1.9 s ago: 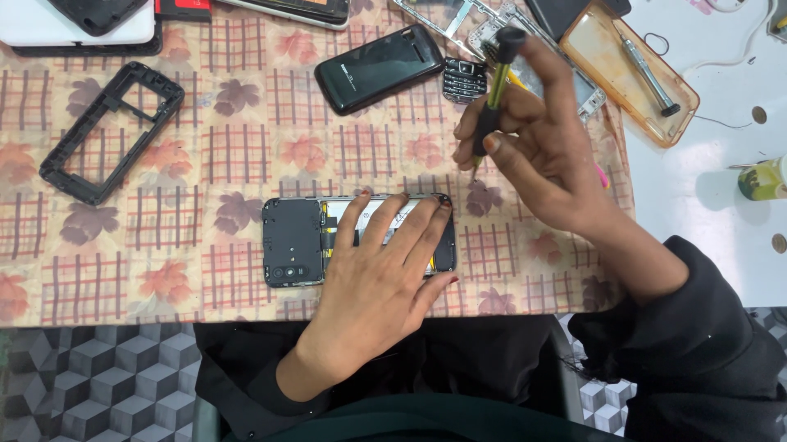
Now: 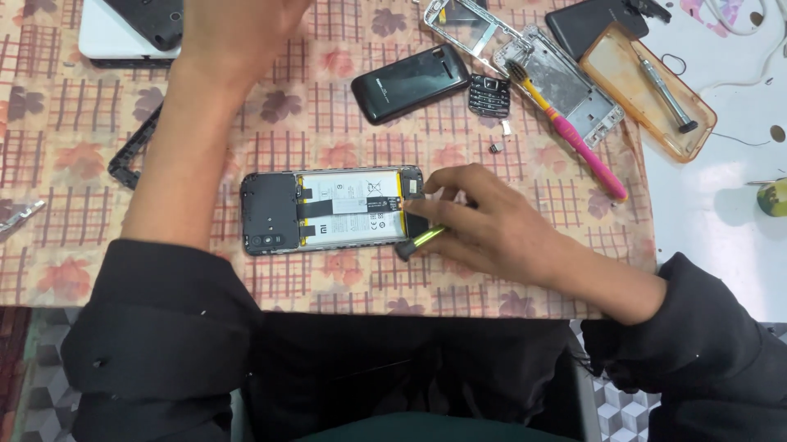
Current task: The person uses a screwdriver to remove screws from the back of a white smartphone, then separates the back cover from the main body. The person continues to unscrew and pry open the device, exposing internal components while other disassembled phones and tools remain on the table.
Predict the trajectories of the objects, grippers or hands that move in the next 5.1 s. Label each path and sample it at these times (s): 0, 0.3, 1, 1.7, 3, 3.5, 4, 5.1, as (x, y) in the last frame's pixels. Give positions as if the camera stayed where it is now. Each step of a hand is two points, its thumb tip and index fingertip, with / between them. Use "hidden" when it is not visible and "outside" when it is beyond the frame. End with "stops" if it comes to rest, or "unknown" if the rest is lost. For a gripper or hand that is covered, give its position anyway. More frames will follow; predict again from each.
green and black screwdriver: (430, 235) (551, 136) (589, 110) (600, 99) (659, 123) (693, 96) (502, 186) (478, 221)
black smartphone with exposed battery: (334, 210) (334, 210) (334, 210) (334, 210) (334, 210) (309, 182) (256, 132) (256, 132)
white smartphone with empty battery bay: hidden (464, 69) (488, 158) (484, 135) (511, 109) (545, 85) (442, 243) (435, 248)
white smartphone with dark screen: hidden (405, 30) (306, 41) hidden hidden hidden hidden hidden
right hand: (429, 251)/(411, 206) (494, 156)/(531, 95) (543, 112)/(527, 101) (550, 115)/(549, 105) (557, 106)/(566, 91) (596, 76)/(601, 54) (476, 229)/(491, 180) (488, 284)/(464, 204)

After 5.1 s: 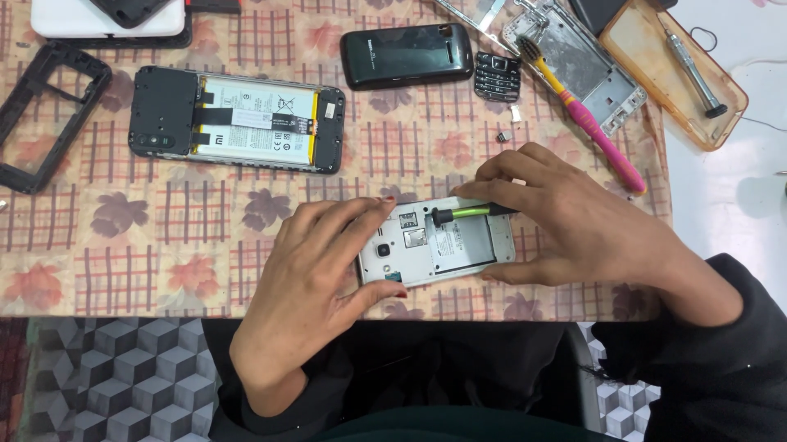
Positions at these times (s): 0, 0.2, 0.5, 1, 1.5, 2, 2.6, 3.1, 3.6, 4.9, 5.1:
green and black screwdriver: (482, 211) (489, 195) (498, 187) (503, 181) (504, 180) (496, 180) (500, 179) (500, 185) (491, 195) (486, 202) (486, 202)
white smartphone with empty battery bay: (437, 241) (440, 233) (446, 223) (451, 218) (452, 210) (445, 216) (440, 213) (443, 219) (437, 228) stops
left hand: (404, 295)/(387, 204) (398, 307)/(379, 195) (393, 287)/(375, 231) (408, 277)/(391, 260) (391, 256)/(379, 250) (374, 252)/(362, 262) (397, 256)/(355, 276) (391, 264)/(355, 268) (387, 261)/(376, 246) (384, 275)/(375, 263) (387, 278)/(378, 262)
right hand: (492, 277)/(468, 194) (506, 271)/(474, 184) (521, 264)/(481, 181) (526, 258)/(488, 174) (530, 256)/(489, 175) (519, 255)/(483, 168) (509, 260)/(486, 172) (509, 266)/(487, 172) (497, 275)/(476, 185) (487, 281)/(471, 188) (487, 279)/(472, 189)

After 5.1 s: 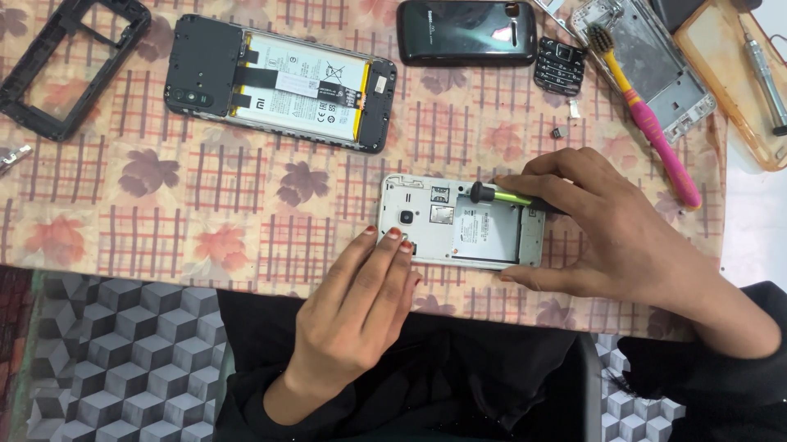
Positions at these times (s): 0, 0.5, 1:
left hand: (408, 267)/(402, 249) (408, 269)/(400, 251) (399, 290)/(393, 243)

